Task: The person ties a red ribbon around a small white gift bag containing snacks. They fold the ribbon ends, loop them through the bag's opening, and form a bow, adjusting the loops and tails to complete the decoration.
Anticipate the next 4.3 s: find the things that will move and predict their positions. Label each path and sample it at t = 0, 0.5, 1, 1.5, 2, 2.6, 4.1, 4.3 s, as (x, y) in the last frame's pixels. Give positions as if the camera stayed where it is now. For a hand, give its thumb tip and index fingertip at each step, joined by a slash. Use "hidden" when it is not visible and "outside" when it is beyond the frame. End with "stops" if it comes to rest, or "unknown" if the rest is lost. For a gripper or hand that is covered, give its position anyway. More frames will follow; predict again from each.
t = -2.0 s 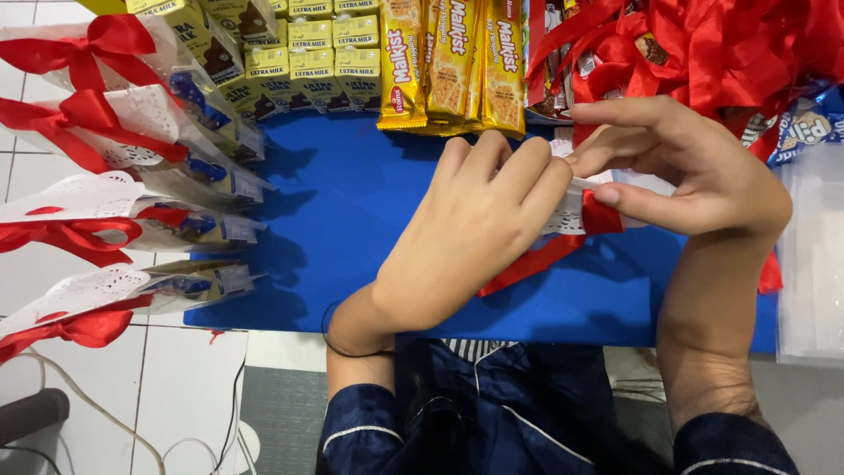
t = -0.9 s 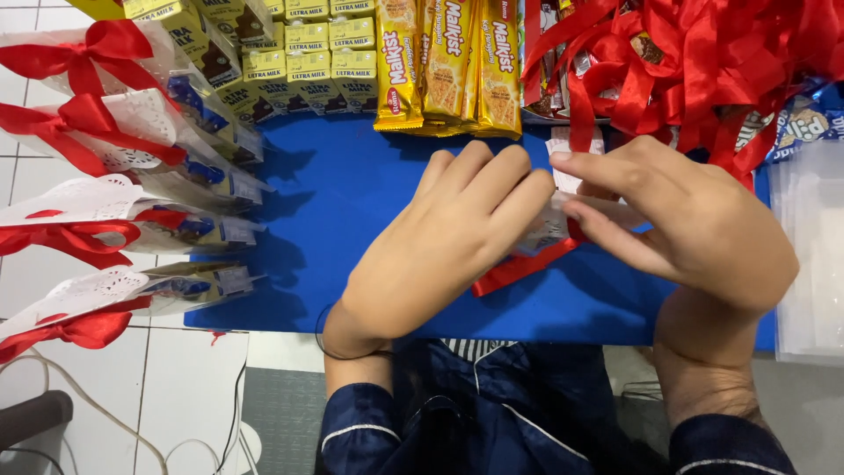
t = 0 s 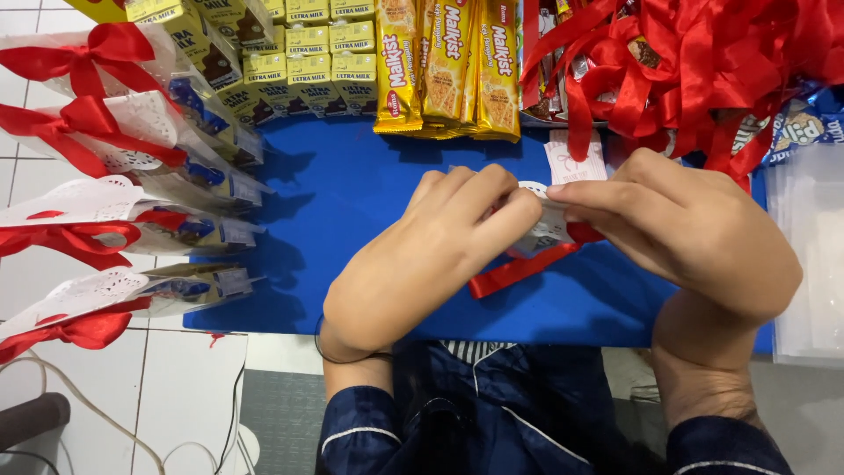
clear snack gift bag with white doily top: (543, 227) (541, 225) (528, 217) stops
left hand: (496, 212)/(507, 221) (497, 217)/(516, 216) (484, 198)/(509, 191) (519, 203)/(496, 200) (491, 195)/(503, 204) (500, 194)/(513, 181) (512, 186)/(511, 187) (495, 189)/(509, 196)
right hand: (583, 215)/(556, 190) (578, 234)/(600, 222) (563, 226)/(593, 228) (566, 220)/(552, 208) (554, 187)/(564, 179) (573, 214)/(559, 202) (566, 200)/(561, 195) (558, 199)/(564, 192)

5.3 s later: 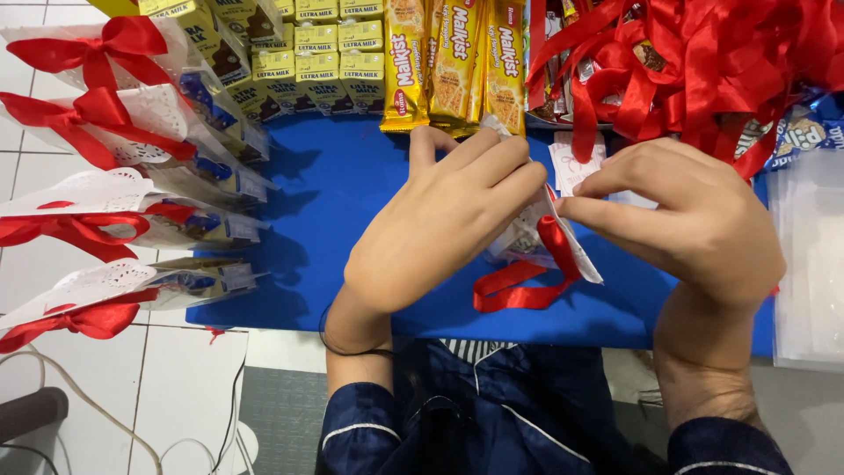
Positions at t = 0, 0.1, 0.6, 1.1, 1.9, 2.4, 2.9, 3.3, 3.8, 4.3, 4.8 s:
red satin ribbon: (559, 253) (557, 254) (566, 250) (558, 257) (563, 251) (558, 252) (551, 252) (547, 250) (538, 249) stops
left hand: (515, 180)/(516, 193) (507, 178)/(512, 193) (499, 183)/(529, 185) (527, 184)/(519, 182) (490, 184)/(532, 175) (504, 188)/(517, 196) (492, 188)/(531, 179) (519, 188)/(524, 176) (501, 182)/(528, 178) (516, 175)/(519, 170) (530, 170)/(535, 170)
right hand: (574, 205)/(573, 206) (569, 204)/(573, 201) (570, 179)/(572, 172) (574, 200)/(569, 193) (576, 196)/(566, 178) (571, 201)/(584, 194) (586, 187)/(578, 174) (584, 202)/(566, 193) (578, 174)/(568, 164) (588, 215)/(569, 200) (587, 201)/(587, 187)

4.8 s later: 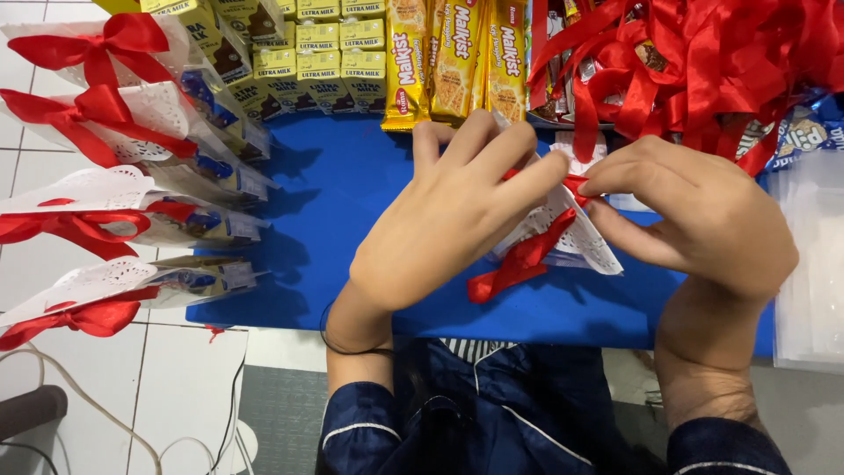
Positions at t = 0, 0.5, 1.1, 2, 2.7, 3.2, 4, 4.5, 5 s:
clear snack gift bag with white doily top: (546, 215) (546, 228) (545, 225) (525, 214) (533, 207) (541, 214) (564, 207) (568, 209) (563, 203)
red satin ribbon: (538, 247) (532, 241) (531, 238) (526, 242) (536, 242) (534, 244) (546, 237) stops
left hand: (534, 170)/(539, 169) (526, 191)/(558, 188) (525, 190)/(564, 181) (487, 178)/(498, 182) (463, 194)/(528, 172) (515, 167)/(527, 173) (533, 190)/(551, 174) (532, 179)/(557, 182) unknown
right hand: (590, 201)/(591, 187) (596, 194)/(590, 170) (597, 194)/(590, 170) (573, 213)/(553, 193) (593, 207)/(568, 191) (593, 206)/(580, 190) (609, 215)/(588, 186) (617, 199)/(596, 177) (663, 364)/(645, 344)

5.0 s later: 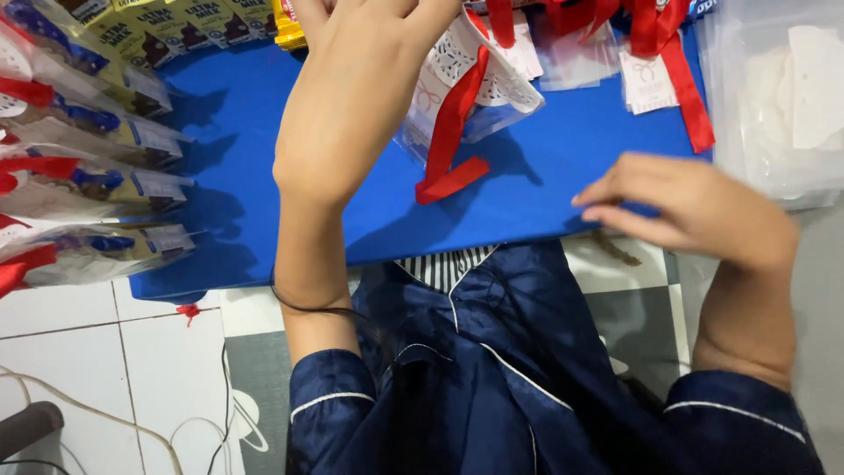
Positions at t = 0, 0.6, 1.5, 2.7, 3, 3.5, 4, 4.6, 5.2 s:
clear snack gift bag with white doily top: (460, 63) (453, 56) (454, 49) (456, 41) (457, 43) (448, 43) (455, 54) (438, 50) (422, 39)
red satin ribbon: (457, 110) (453, 111) (451, 84) (465, 68) (465, 70) (467, 75) (449, 79) (452, 79) (452, 105)
right hand: (597, 222)/(579, 207) (544, 155)/(533, 146) (495, 57)/(467, 46) outside (486, 1)/outside (500, 16)/(478, 27) (480, 29)/(484, 27) (486, 23)/(480, 12) (481, 128)/(481, 89)

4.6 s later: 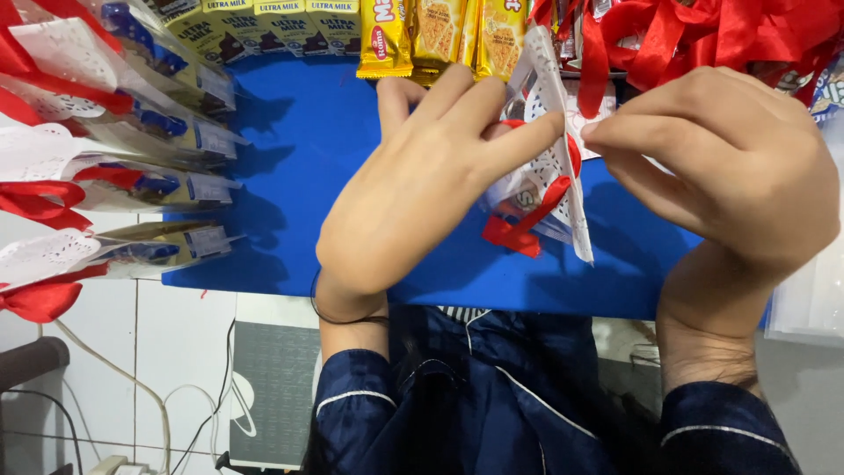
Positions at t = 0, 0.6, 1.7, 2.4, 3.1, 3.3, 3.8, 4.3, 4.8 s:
clear snack gift bag with white doily top: (543, 165) (529, 149) (513, 160) (533, 157) (521, 162) (517, 174) (519, 163) (523, 173) (525, 168)
red satin ribbon: (551, 198) (541, 220) (503, 231) (531, 204) (550, 218) (553, 219) (552, 222) (534, 219) (527, 218)
left hand: (503, 147)/(545, 126) (524, 228)/(537, 216) (530, 392)/(512, 377) (522, 212)/(513, 159) (525, 227)/(579, 207) (532, 245)/(587, 235) (540, 278)/(579, 260) (530, 291)/(547, 271) (527, 272)/(534, 253)
right hand: (599, 140)/(597, 130) (569, 255)/(577, 211) (616, 151)/(595, 142) (617, 159)/(597, 149) (630, 161)/(595, 161) (624, 161)/(584, 167) (629, 170)/(606, 155) (572, 286)/(533, 245) (539, 280)/(502, 247)

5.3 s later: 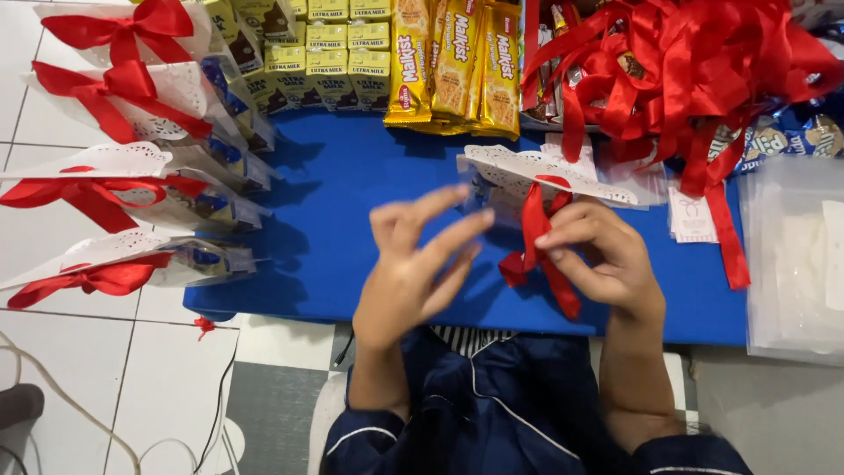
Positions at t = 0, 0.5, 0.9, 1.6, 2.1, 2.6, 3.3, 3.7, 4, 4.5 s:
red satin ribbon: (538, 237) (545, 246) (537, 240) (543, 243) (544, 240) (549, 238) (543, 239) (544, 237) (542, 234) (552, 217)
left hand: (481, 251)/(496, 223) (526, 190)/(523, 208) (500, 236)/(520, 223) (533, 258)/(543, 229) (547, 256)/(552, 225) (534, 253)/(541, 218) (543, 256)/(550, 199) (544, 262)/(550, 203) (540, 260)/(546, 212) (540, 258)/(567, 220)
right hand: (550, 249)/(544, 239) (552, 253)/(576, 208) (544, 262)/(552, 232) (557, 268)/(567, 212) (556, 279)/(561, 231) (565, 272)/(566, 252) (562, 232)/(561, 223) (556, 252)/(554, 213) (587, 248)/(548, 201) (594, 222)/(581, 244)

